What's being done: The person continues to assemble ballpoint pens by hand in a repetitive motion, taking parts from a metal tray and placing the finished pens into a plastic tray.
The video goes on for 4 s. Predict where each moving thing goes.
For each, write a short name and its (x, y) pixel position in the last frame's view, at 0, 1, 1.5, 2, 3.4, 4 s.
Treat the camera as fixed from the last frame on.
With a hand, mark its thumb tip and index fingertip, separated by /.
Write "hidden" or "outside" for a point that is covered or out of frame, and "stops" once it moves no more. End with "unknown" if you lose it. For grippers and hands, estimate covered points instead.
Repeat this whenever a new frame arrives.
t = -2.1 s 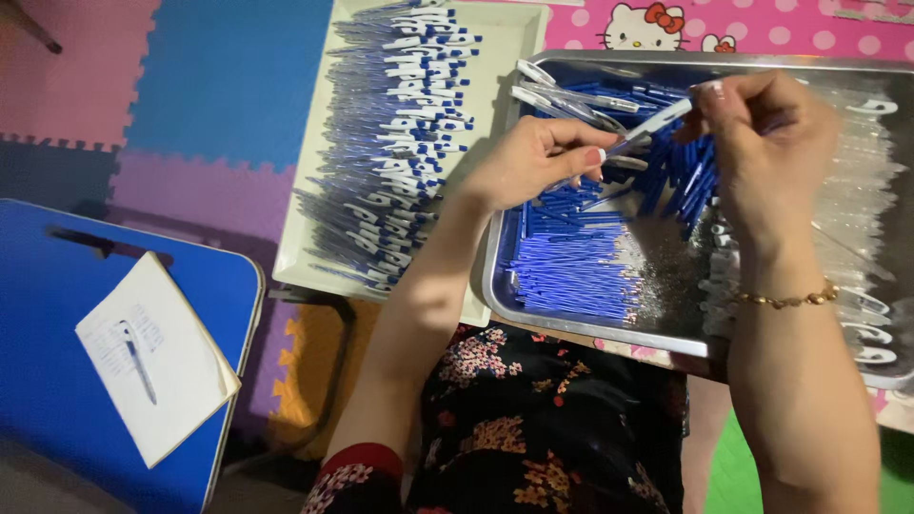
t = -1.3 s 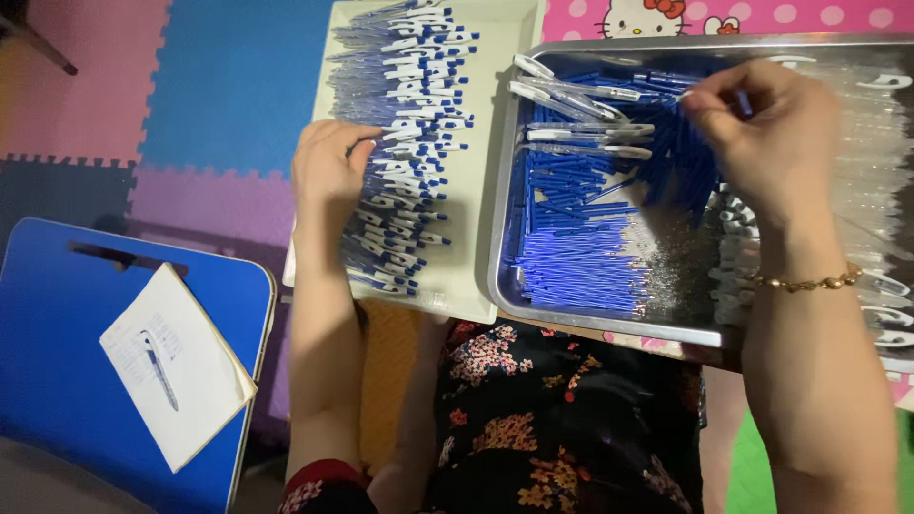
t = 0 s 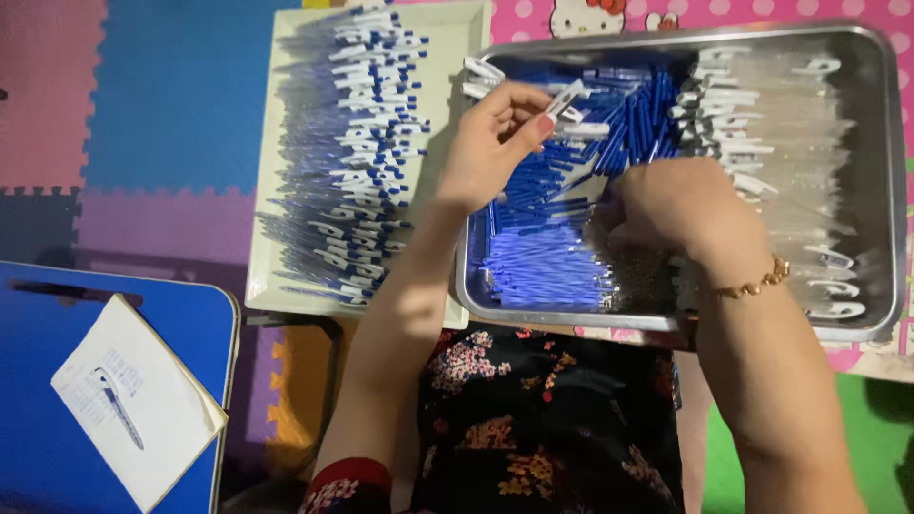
clear pen barrel with white clip: (554, 111) (570, 131) (571, 129) (556, 114) stops
thin blue ink refill: hidden (618, 105) (597, 114) hidden hidden hidden
thin blue ink refill: hidden hidden hidden (611, 137) hidden (599, 182)
left hand: (550, 122)/(553, 107) (564, 145)/(567, 132) (563, 143)/(566, 130) (552, 126)/(550, 107) stops
right hand: (613, 237)/(627, 222) (614, 101)/(628, 85) (597, 114)/(608, 110) (611, 152)/(614, 141) (564, 209)/(567, 186) (563, 219)/(554, 210)

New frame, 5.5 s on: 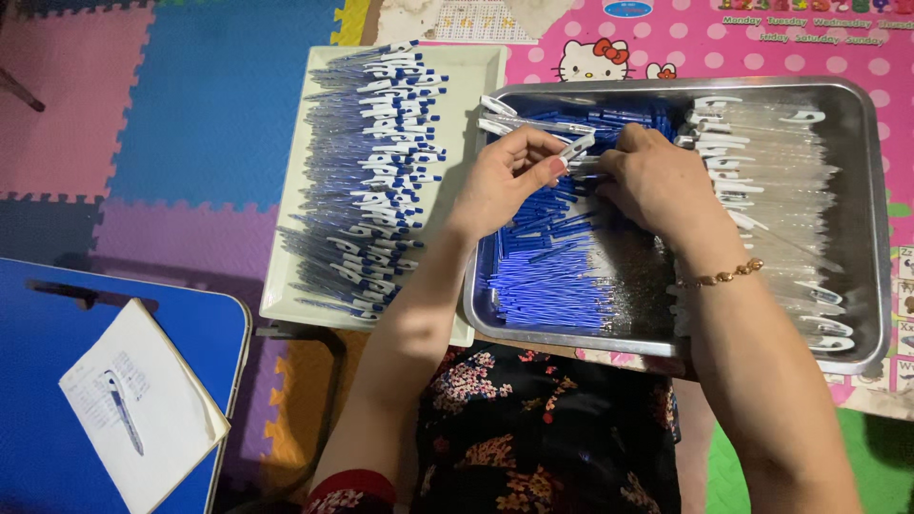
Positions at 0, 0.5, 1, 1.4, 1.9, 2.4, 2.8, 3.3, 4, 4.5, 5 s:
clear pen barrel with white clip: (568, 153) (573, 156) (572, 159) (571, 157) (573, 150) (604, 136) (603, 138) (597, 140) (344, 152) hidden hidden
clear pen barrel with white clip: hidden hidden hidden hidden hidden hidden hidden hidden (545, 168) (545, 168) (566, 156)
blue plastic pen plunger: hidden (631, 137) (629, 125) (607, 134) (605, 133) (648, 111) (646, 115) hidden hidden hidden hidden
thin blue ink refill: hidden (720, 131) (727, 133) (727, 129) (728, 125) (728, 121) (724, 123) (683, 137) (639, 152) (621, 176) (628, 174)
left hand: (562, 162)/(564, 147) (566, 168)/(569, 156) (566, 168)/(569, 158) (563, 167)/(565, 159) (566, 170)/(574, 150) (562, 165)/(577, 142) (563, 166)/(577, 145) (561, 164)/(574, 152) (329, 171)/(337, 157) (348, 179)/(344, 155) (550, 176)/(548, 163)
right hand: (606, 191)/(611, 178) (647, 117)/(650, 105) (660, 100)/(673, 93) (622, 119)/(638, 113) (606, 128)/(620, 130) (650, 104)/(658, 110) (649, 112)/(654, 110) (643, 104)/(652, 112) (608, 155)/(614, 153) (600, 200)/(612, 190) (579, 225)/(587, 202)

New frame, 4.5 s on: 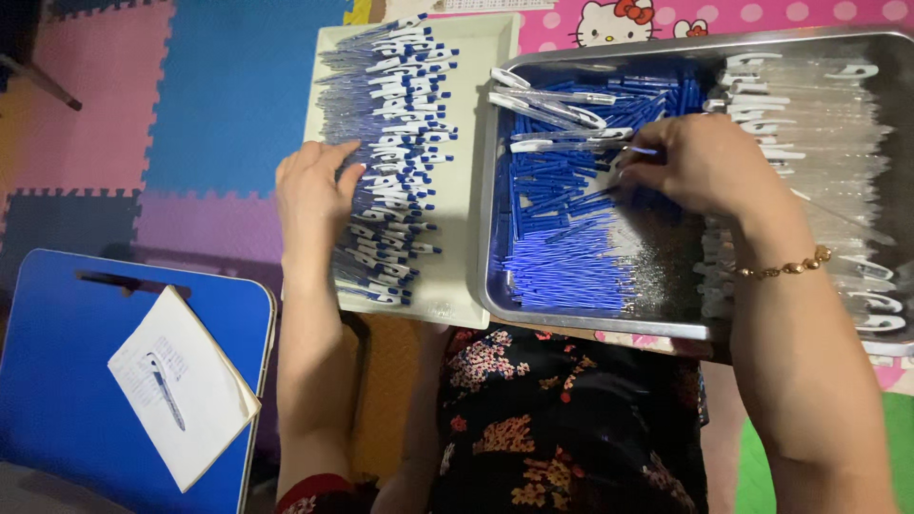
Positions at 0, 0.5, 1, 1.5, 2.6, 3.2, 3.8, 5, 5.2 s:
clear pen barrel with white clip: (563, 146) (584, 131) (610, 115) (574, 128) (582, 123) (613, 142) (615, 159) (595, 137) (594, 135)
thin blue ink refill: (644, 150) (652, 147) (660, 145) hidden (663, 166) (672, 159) (662, 157) (627, 183) (626, 179)
left hand: (360, 166)/(355, 140) (567, 153)/(565, 139) (581, 124)/(583, 116) (576, 142)/(582, 88) (558, 129)/(576, 73) (590, 158)/(595, 145) (614, 198)/(600, 188) (592, 161)/(620, 147) (587, 157)/(623, 143)
right hand: (621, 176)/(635, 165) (600, 204)/(608, 178) (662, 168)/(679, 162) (651, 214)/(674, 211) (639, 220)/(666, 204) (641, 194)/(633, 190) (619, 196)/(625, 192) (626, 182)/(640, 174) (619, 175)/(634, 173)

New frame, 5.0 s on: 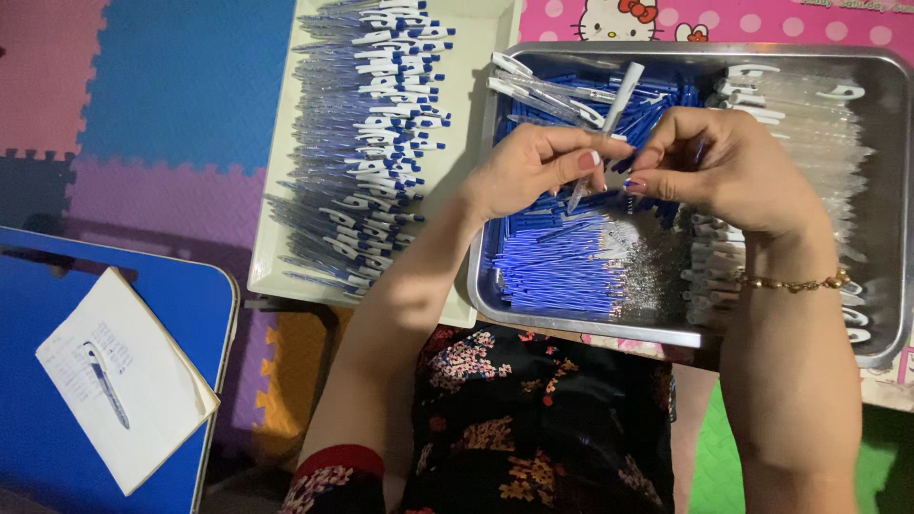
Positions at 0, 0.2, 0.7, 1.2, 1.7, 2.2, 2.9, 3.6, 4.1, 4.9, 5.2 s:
thin blue ink refill: (631, 184) (630, 180) (626, 145) (610, 148) (622, 137) (633, 127) (600, 141) (591, 142) (592, 141) (578, 145) (613, 146)
left hand: (598, 160)/(626, 147) (593, 155)/(629, 142) (580, 130)/(584, 143) (590, 137)/(599, 146) (599, 147)/(571, 177) (502, 89)/(605, 134) (595, 143)/(609, 134) (516, 81)/(596, 141) (530, 88)/(599, 146) (567, 110)/(583, 140) (595, 135)/(581, 143)
right hand: (630, 184)/(645, 176) (623, 176)/(638, 175) (617, 145)/(635, 144) (609, 147)/(625, 144) (586, 174)/(604, 172) (625, 118)/(639, 131) (599, 138)/(621, 147) (589, 140)/(618, 154) (591, 141)/(622, 155) (577, 142)/(599, 152) (580, 150)/(602, 153)

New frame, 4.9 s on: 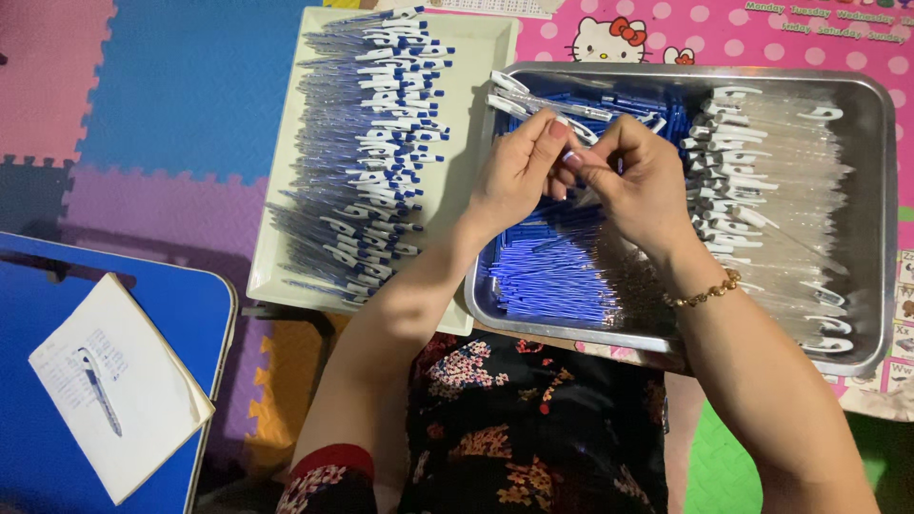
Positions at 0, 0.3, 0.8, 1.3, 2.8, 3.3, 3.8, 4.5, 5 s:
clear pen barrel with white clip: hidden hidden (621, 164) (630, 139) (558, 129) (593, 149) (588, 140) (580, 124) (560, 130)
thin blue ink refill: (571, 157) (605, 159) (664, 161) hidden hidden (636, 122) (621, 125) hidden hidden
left hand: (560, 124)/(576, 153) (588, 148)/(574, 156) (563, 191)/(554, 196) (543, 218)/(529, 203) (565, 133)/(554, 104) (581, 168)/(598, 144) (579, 164)/(591, 134) (573, 152)/(580, 120) (565, 137)/(566, 105)
right hand: (570, 154)/(591, 164) (573, 162)/(594, 165) (651, 179)/(635, 171) (564, 202)/(570, 190) (575, 189)/(588, 178) (638, 117)/(646, 105) (622, 123)/(629, 121) (632, 117)/(627, 105) (591, 178)/(594, 166)

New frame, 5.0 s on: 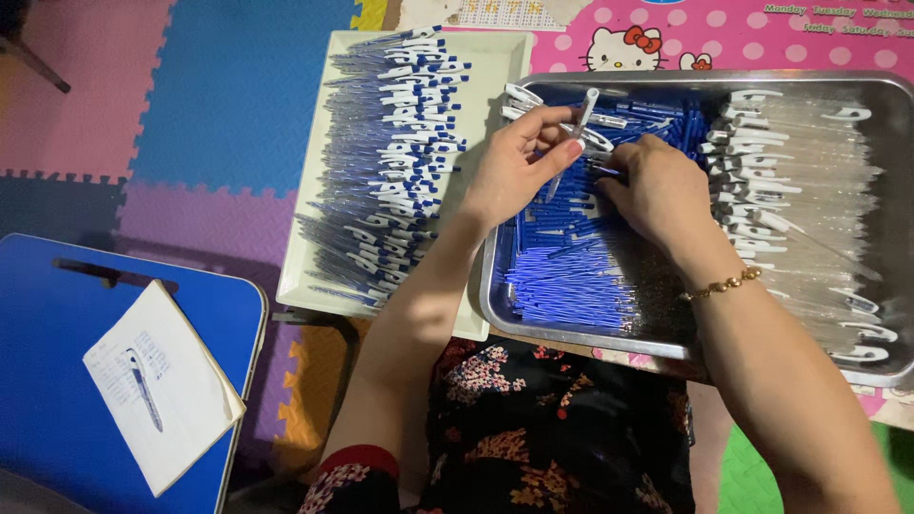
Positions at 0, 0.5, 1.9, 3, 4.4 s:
clear pen barrel with white clip: (574, 138) (571, 141) (572, 142) (573, 145) (601, 154)
thin blue ink refill: hidden (647, 152) (627, 169) (592, 235) (707, 110)
left hand: (577, 145)/(578, 114) (578, 145)/(579, 114) (577, 147)/(579, 115) (580, 150)/(584, 122) (593, 176)/(602, 146)
right hand: (608, 185)/(610, 172) (635, 159)/(633, 151) (621, 183)/(625, 167) (580, 272)/(583, 257) (640, 131)/(660, 123)

